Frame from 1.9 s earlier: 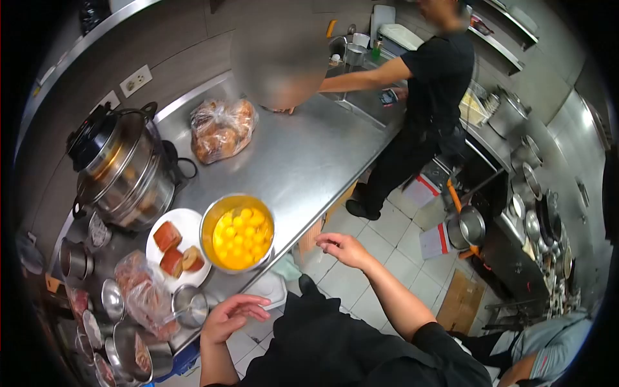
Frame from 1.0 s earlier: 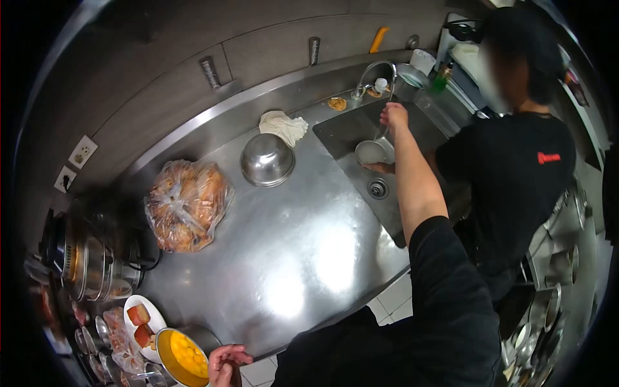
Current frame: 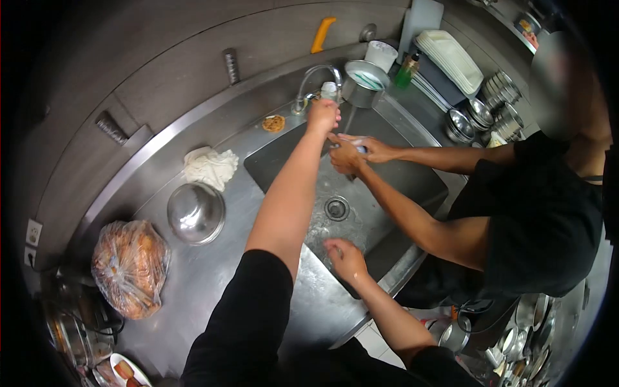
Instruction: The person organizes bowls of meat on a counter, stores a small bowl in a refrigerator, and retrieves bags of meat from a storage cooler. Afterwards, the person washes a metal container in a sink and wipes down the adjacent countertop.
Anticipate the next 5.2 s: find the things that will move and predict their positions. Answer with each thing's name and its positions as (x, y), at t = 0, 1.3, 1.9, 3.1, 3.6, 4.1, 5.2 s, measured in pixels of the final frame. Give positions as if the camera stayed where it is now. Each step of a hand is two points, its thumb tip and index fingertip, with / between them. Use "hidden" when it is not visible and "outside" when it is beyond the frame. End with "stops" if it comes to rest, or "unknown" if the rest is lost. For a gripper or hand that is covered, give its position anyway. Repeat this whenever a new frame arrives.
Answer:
left hand: (336, 102)/(337, 104) outside outside outside outside outside outside
right hand: (330, 247)/(328, 243) (241, 339)/(241, 338) outside outside outside outside outside

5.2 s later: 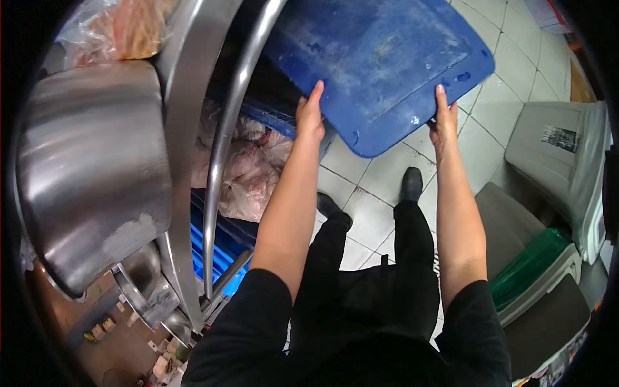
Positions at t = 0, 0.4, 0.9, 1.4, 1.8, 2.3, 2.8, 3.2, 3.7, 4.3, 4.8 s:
small knotted bag of red meat: (250, 129) (250, 129) (250, 129) (250, 129) (254, 135) (277, 153) (273, 153) (278, 149) hidden hidden hidden
left hand: (320, 84)/(319, 84) (347, 99)/(336, 96) (320, 176)/(325, 174) (262, 120)/(242, 109) (229, 141)/(230, 136) (280, 153)/(274, 142) (265, 157)/(257, 152) (276, 151)/(263, 143) (265, 212)/(253, 199) (285, 293)/(284, 291) (272, 274)/(272, 270)
right hand: (439, 87)/(443, 91) (435, 87)/(437, 92) (441, 110)/(421, 107) (440, 180)/(432, 178) (404, 185)/(397, 181) (305, 164)/(305, 150) (381, 197)/(384, 194) (383, 202)/(385, 201) (384, 211)/(386, 208) (386, 229)/(390, 222) (371, 249)/(376, 240)

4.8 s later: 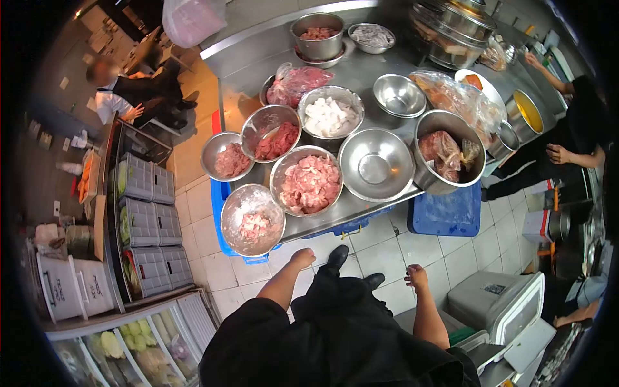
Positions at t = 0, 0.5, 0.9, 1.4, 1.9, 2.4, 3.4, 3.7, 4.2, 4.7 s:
left hand: (315, 258)/(312, 256) (317, 258)/(313, 255) (341, 249)/(340, 241) (329, 269)/(324, 262) (371, 220)/(364, 206) (369, 203)/(368, 194) (375, 196)/(371, 195) (370, 201)/(367, 198) (357, 240)/(352, 230) (352, 262)/(351, 256)
right hand: (408, 268)/(408, 267) (413, 281)/(412, 281) (419, 276)/(417, 275) (429, 293)/(427, 293) (427, 284)/(426, 284) (397, 275)/(395, 276) (397, 271)/(396, 272) (398, 268)/(397, 269) (407, 271)/(405, 271) (415, 254)/(414, 253)

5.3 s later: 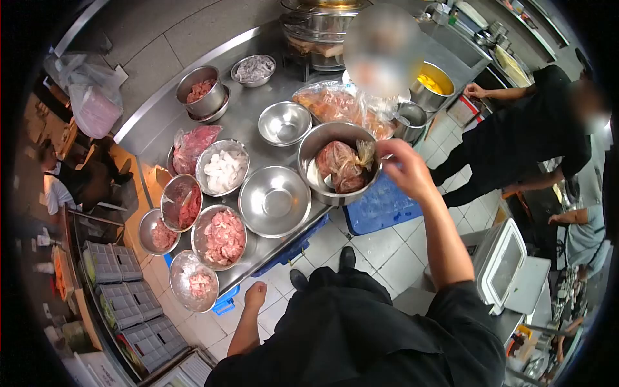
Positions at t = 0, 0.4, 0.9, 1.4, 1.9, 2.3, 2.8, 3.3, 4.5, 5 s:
labeled bag of dark brownish meat: (340, 165) (337, 167) (342, 152) (356, 147) (345, 145) (341, 144) (333, 139) (356, 133) (311, 214) (313, 199)
left hand: (266, 285)/(264, 285) (289, 283)/(288, 283) (291, 292)/(291, 292) (297, 280)/(296, 280) (328, 244)/(331, 238) (328, 155)/(331, 149) (324, 147)/(309, 134) (302, 180)/(295, 166) (289, 245)/(285, 246) (289, 246)/(285, 247)
right hand: (386, 159)/(382, 145) (352, 156)/(351, 153) (367, 128)/(360, 127) (376, 119)/(368, 118) (369, 107)/(365, 106) (366, 109)/(360, 106) (355, 127)/(336, 120) (383, 124)/(363, 121) (323, 203)/(315, 199) (324, 198)/(313, 191)

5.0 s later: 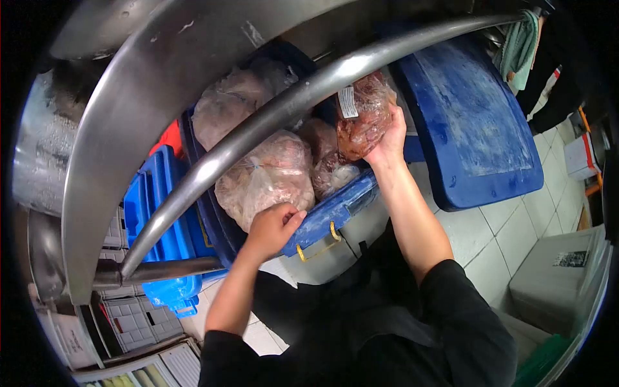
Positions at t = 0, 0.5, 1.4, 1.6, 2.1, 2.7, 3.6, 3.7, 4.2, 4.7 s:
labeled bag of dark brownish meat: (364, 116) (352, 125) (360, 121) (361, 122) (367, 125) (331, 172) (298, 128) (297, 131) (291, 144) (291, 144)
loose translucent bag of pale meat: (232, 104) (237, 100) (268, 111) (270, 144) (271, 178) (279, 183) (301, 175) (296, 172) (290, 181) (287, 165)
left hand: (300, 216)/(294, 218) (315, 100)/(310, 90) (267, 68)/(259, 75) (227, 106)/(222, 112) (229, 210)/(224, 223) (263, 118)/(253, 115) (291, 151)/(283, 154) (299, 158)/(293, 155) (303, 203)/(296, 199) (254, 114)/(253, 110)
right hand: (389, 103)/(364, 88) (376, 113)/(357, 105) (386, 114)/(365, 102) (386, 112)/(367, 104) (391, 110)/(367, 96) (350, 134)/(324, 142) (281, 152)/(279, 125) (315, 170)/(309, 154) (311, 172)/(318, 146) (330, 154)/(351, 125)

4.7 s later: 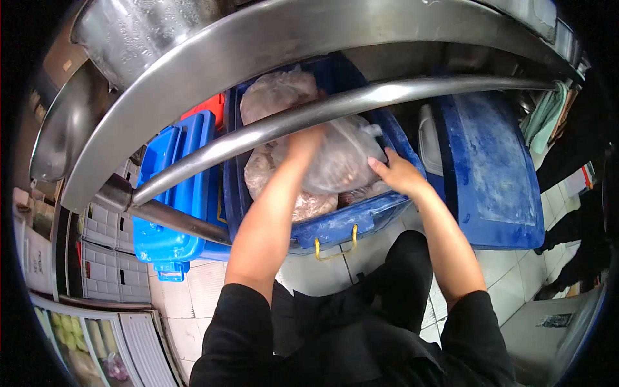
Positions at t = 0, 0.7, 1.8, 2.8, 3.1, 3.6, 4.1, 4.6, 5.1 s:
loose translucent bag of pale meat: (339, 157) (275, 162) hidden hidden hidden hidden hidden hidden hidden
left hand: (321, 104)/(320, 101) (274, 162)/(257, 154) (271, 180)/(263, 164) (227, 223)/(221, 212) (204, 301)/(187, 286) (218, 321)/(205, 316) (234, 343)/(225, 341) (191, 309)/(191, 302) (197, 286)/(201, 276)
right hand: (370, 164)/(392, 146) (296, 138)/(295, 131) (562, 174)/(411, 50) outside outside outside outside unknown

